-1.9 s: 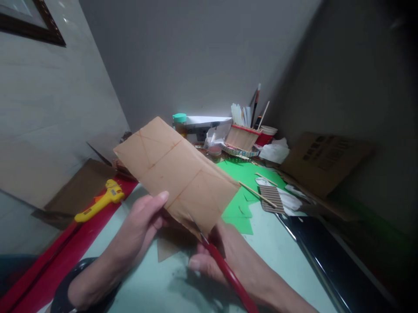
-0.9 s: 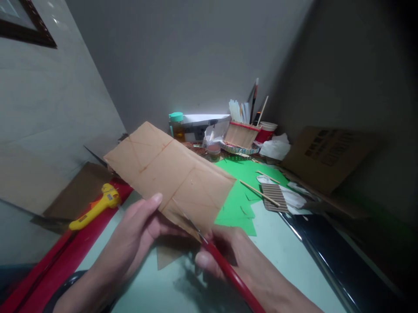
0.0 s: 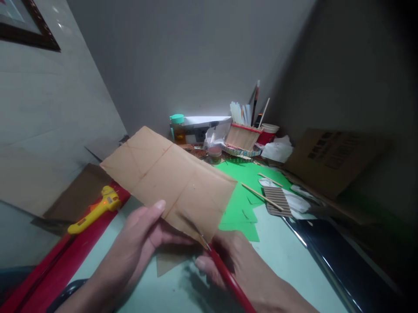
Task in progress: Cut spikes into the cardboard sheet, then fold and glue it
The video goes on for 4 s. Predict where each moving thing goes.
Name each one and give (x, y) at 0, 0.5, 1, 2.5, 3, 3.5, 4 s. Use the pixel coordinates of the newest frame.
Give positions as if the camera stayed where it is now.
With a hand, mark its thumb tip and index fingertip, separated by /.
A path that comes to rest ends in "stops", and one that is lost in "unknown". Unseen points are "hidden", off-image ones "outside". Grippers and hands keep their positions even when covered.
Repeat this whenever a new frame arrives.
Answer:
cardboard sheet with drawn lines: (168, 182) (164, 177) (163, 176) (170, 183) (159, 174) (172, 183) (178, 186)
red-handled scissors: (214, 256) (210, 259) (209, 254) (211, 270) (207, 260) (205, 266) (206, 270)
left hand: (172, 204)/(192, 204) (171, 203)/(191, 216) (168, 200)/(183, 217) (170, 208)/(162, 248) (164, 206)/(165, 237) (162, 204)/(160, 233) (172, 207)/(172, 236)
right hand: (199, 267)/(197, 261) (196, 264)/(199, 266) (191, 258)/(205, 268) (181, 293)/(170, 237) (180, 264)/(166, 238) (173, 281)/(167, 230) (178, 283)/(173, 232)

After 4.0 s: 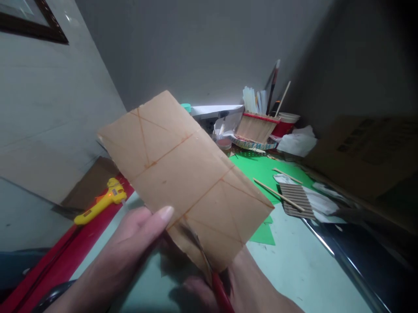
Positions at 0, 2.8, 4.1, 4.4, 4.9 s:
cardboard sheet with drawn lines: (183, 180) (111, 145) (205, 175) (158, 137) (153, 134)
red-handled scissors: (214, 276) hidden (274, 223) (250, 233) (211, 250)
left hand: (176, 204)/(176, 236) (108, 171)/(110, 165) (185, 222)/(191, 199) (154, 187)/(156, 166) (158, 186)/(153, 162)

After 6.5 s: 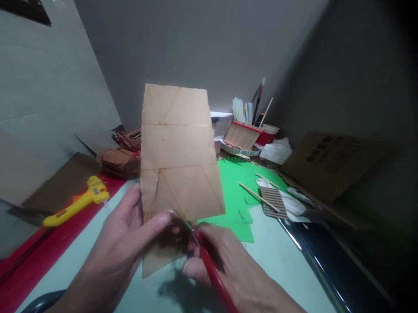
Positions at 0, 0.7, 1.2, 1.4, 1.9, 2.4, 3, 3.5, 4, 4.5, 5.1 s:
cardboard sheet with drawn lines: (180, 152) (174, 148) (173, 148) (175, 149) (179, 152) (172, 153) (181, 161) (177, 161) (174, 158) (172, 162) (176, 164)
red-handled scissors: (202, 249) (196, 240) (194, 237) (194, 237) (197, 243) (194, 240) (200, 255) (197, 253) (198, 248) (199, 244) (201, 250)
left hand: (176, 209)/(165, 184) (173, 202)/(163, 183) (173, 202)/(170, 194) (176, 205)/(172, 202) (179, 213)/(174, 211) (175, 205)/(173, 195) (172, 203)/(176, 186) (171, 205)/(175, 190) (173, 201)/(175, 193) (166, 201)/(170, 186) (172, 206)/(174, 187)
right hand: (178, 274)/(197, 262) (178, 245)/(195, 257) (176, 247)/(194, 256) (176, 250)/(190, 256) (174, 256)/(180, 255) (172, 237)/(182, 254) (175, 272)/(175, 237) (178, 259)/(182, 261) (177, 257)/(200, 267) (183, 267)/(205, 270) (186, 267)/(206, 281)

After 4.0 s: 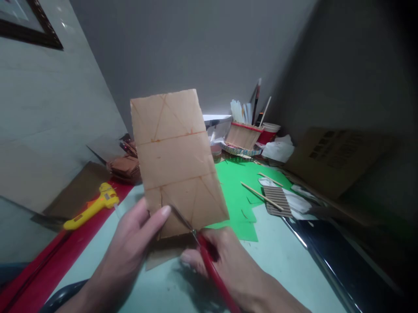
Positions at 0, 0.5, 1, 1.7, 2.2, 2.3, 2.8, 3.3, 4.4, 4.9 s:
cardboard sheet with drawn lines: (175, 163) (173, 166) (177, 168) (181, 167) (184, 166) (184, 165) (184, 166) (190, 165) (184, 163) (182, 167)
red-handled scissors: (202, 247) (201, 243) (204, 247) (202, 250) (199, 250) (197, 251) (196, 248) (198, 248) (199, 244) (196, 241)
right hand: (182, 255)/(204, 265) (187, 263)/(207, 267) (189, 263)/(209, 277) (185, 268)/(197, 276) (182, 258)/(186, 270) (185, 255)/(183, 268) (179, 259)/(177, 259) (182, 260)/(181, 263) (178, 247)/(186, 264) (181, 239)/(181, 258)

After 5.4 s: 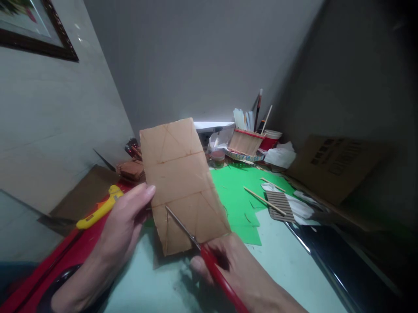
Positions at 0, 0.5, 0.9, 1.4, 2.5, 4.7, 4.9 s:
left hand: (162, 186)/(168, 183) (165, 190)/(162, 200) (162, 189)/(159, 207) (162, 187)/(157, 204) (157, 190)/(156, 203) unknown
right hand: (195, 264)/(213, 280) (189, 271)/(210, 277) (191, 273)/(205, 272) (191, 271)/(207, 273) (187, 262)/(205, 270) (192, 279)/(203, 278) (188, 276)/(195, 272)

